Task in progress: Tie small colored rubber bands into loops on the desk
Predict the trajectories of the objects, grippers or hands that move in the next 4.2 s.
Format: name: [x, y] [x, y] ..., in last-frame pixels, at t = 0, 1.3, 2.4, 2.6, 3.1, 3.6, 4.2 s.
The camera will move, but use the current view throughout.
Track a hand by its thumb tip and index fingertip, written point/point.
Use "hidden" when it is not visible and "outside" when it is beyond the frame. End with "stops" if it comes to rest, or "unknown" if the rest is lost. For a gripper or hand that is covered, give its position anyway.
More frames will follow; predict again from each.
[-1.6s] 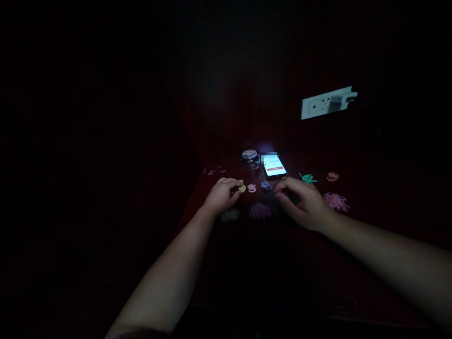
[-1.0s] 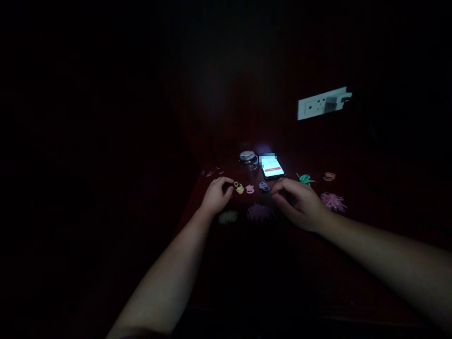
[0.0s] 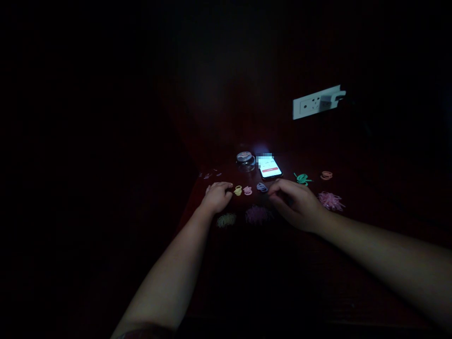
pale green rubber band loop: [232, 188] [237, 189] [238, 190] [238, 190] [237, 190] [236, 189] [227, 198]
left hand: [230, 192]/[234, 187] [240, 194]/[240, 187] [241, 193]/[239, 188] [241, 194]/[240, 190] [241, 193]/[238, 189] [240, 192]/[238, 190] [224, 183]/[228, 183]

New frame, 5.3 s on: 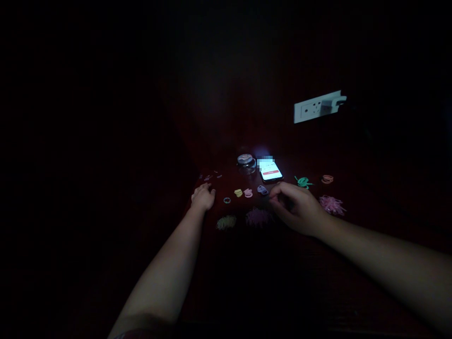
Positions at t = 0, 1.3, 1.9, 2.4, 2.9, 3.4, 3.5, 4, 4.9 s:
pale lilac rubber band: hidden hidden [210, 183] [232, 187] [265, 200] [266, 200] [266, 199] [264, 199] [264, 203]
left hand: [214, 189]/[212, 185] [215, 183]/[209, 180] [211, 182]/[212, 182] [234, 188]/[228, 182] [261, 201]/[257, 193] [263, 204]/[262, 194] [263, 205]/[262, 194] [259, 202]/[260, 196] [257, 207]/[258, 204]

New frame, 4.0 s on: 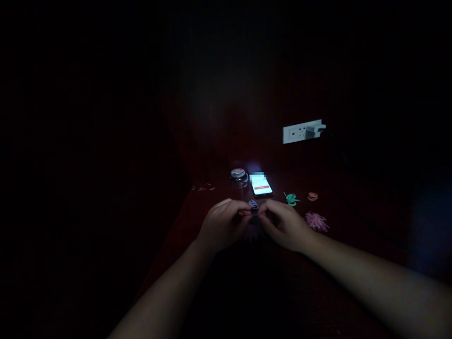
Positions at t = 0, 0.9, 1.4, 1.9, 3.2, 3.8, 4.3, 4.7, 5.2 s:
left hand: [250, 217]/[250, 210] [247, 222]/[249, 218] [249, 222]/[249, 219] [248, 221]/[247, 219] [247, 221]/[246, 219] [246, 220]/[243, 220] [245, 218]/[243, 216] [247, 220]/[246, 217] [247, 220]/[247, 218]

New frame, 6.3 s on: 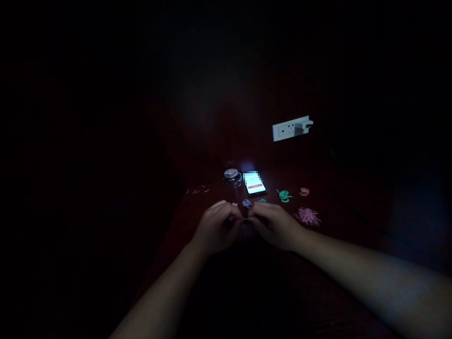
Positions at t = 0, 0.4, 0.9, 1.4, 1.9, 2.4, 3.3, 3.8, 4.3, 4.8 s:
pale lilac rubber band: [245, 219] [245, 220] [245, 218] [246, 217] [261, 195] [281, 192] [263, 200] [295, 205] [304, 209] [301, 211]
left hand: [240, 220]/[239, 221] [239, 221]/[240, 222] [240, 220]/[243, 220] [240, 219]/[244, 217] [238, 216]/[239, 217] [237, 217]/[239, 216] [207, 209]/[209, 207] [213, 211]/[213, 212] stops
right hand: [252, 218]/[254, 224] [253, 220]/[254, 224] [253, 220]/[253, 223] [254, 219]/[253, 221] [268, 195]/[268, 198] [289, 193]/[287, 195] [269, 202]/[269, 202] [301, 209]/[303, 208] [310, 213]/[310, 211] [305, 214]/[306, 213]

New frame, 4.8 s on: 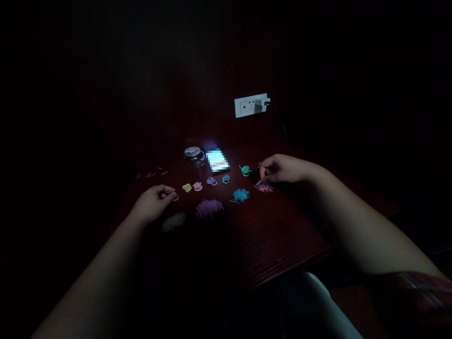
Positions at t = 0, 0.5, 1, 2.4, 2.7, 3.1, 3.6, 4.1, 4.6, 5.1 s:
pale lilac rubber band: [259, 182] [246, 184] hidden hidden hidden hidden hidden hidden hidden hidden
thin pale rubber band: hidden hidden hidden hidden [159, 173] [173, 173] [220, 199] [220, 202] stops
left hand: [177, 195]/[175, 193] [176, 194]/[175, 192] [176, 194]/[176, 193] [164, 177]/[163, 173] [161, 172]/[161, 175] [172, 176]/[174, 179] [216, 201]/[217, 204] [217, 204]/[215, 206] stops
right hand: [262, 183]/[263, 182] [248, 187]/[250, 186] [220, 202]/[219, 203] [226, 198]/[227, 203] [225, 196]/[226, 200] [223, 196]/[226, 198] [220, 202]/[226, 207] [224, 202]/[230, 208] [227, 200]/[230, 205] [232, 200]/[238, 203]

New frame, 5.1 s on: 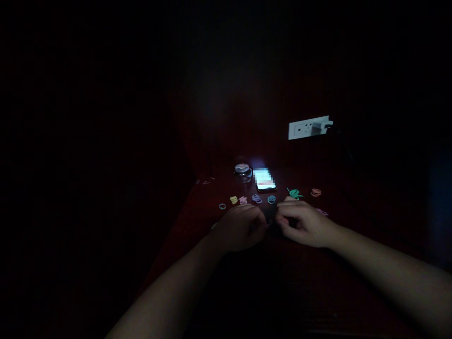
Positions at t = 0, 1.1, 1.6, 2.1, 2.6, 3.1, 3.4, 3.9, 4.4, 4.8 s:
right hand: [281, 223]/[287, 229] [281, 229]/[280, 228] [280, 226]/[281, 228] [280, 225]/[280, 227] [280, 226]/[280, 228] [278, 224]/[278, 227] stops

